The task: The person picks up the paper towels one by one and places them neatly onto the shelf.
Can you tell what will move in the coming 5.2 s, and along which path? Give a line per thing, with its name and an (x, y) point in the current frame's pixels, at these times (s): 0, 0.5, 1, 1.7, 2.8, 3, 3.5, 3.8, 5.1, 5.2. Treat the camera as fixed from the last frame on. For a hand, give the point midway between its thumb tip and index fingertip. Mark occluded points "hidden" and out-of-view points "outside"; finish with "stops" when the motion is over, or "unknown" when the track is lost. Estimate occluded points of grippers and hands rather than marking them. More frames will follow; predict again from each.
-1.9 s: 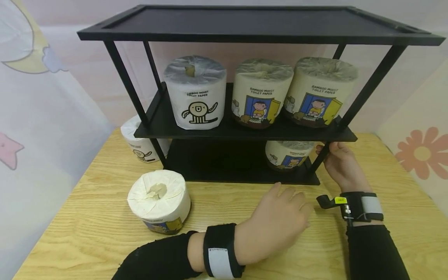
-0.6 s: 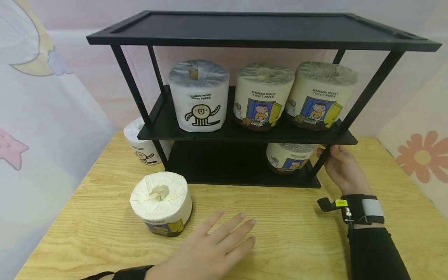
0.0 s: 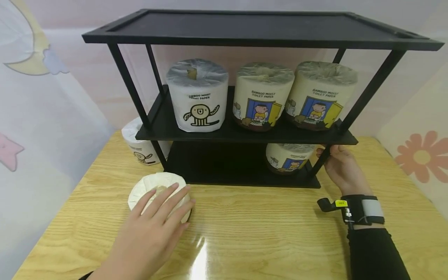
cream toilet paper roll with colorful cartoon wrapper: (161, 205) (161, 205) (161, 205) (164, 203) (175, 200) (176, 194) (186, 183) (195, 181) (232, 174) (233, 173)
left hand: (194, 213) (168, 207) (170, 211) (164, 213) (180, 209) (182, 203) (192, 190) (202, 189) (236, 180) (238, 179)

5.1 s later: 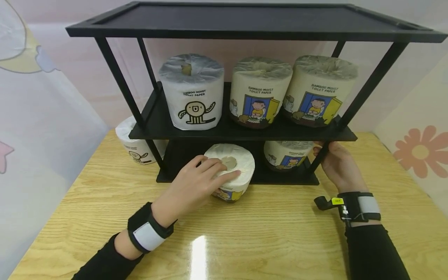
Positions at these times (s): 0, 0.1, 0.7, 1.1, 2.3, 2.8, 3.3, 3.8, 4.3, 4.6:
cream toilet paper roll with colorful cartoon wrapper: (230, 173) (231, 172) (240, 166) (247, 163) (249, 153) stops
left hand: (233, 179) (235, 177) (245, 170) (250, 163) (256, 148) (258, 147) (260, 148) (261, 149) (255, 149) (248, 151)

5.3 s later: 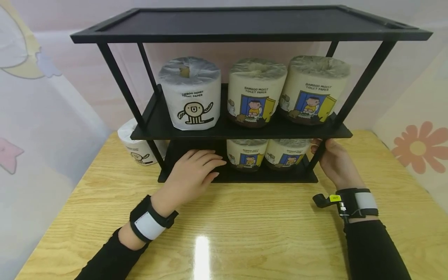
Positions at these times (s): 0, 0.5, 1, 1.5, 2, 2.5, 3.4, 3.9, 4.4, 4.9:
left hand: (226, 168) (202, 163) (176, 165) (155, 159) (137, 143) (144, 138) (143, 146) (142, 146) (138, 149) (137, 153)

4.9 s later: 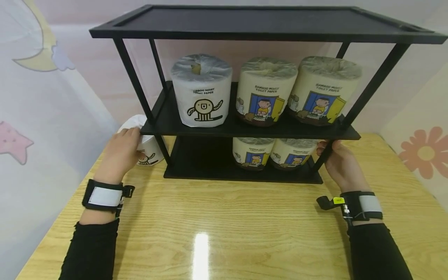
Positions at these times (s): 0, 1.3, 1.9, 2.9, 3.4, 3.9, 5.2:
white toilet paper roll with striped cartoon figure: (141, 141) (138, 156) (147, 168) (184, 172) (183, 164) (186, 161) (194, 151)
left hand: (145, 148) (140, 157) (145, 172) (182, 178) (183, 168) (187, 162) (192, 150)

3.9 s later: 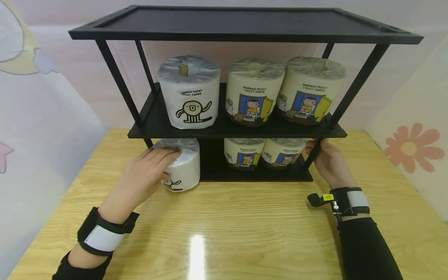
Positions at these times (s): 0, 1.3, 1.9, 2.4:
white toilet paper roll with striped cartoon figure: (176, 163) (184, 153) (191, 149) hidden
left hand: (178, 165) (183, 152) (197, 147) unknown

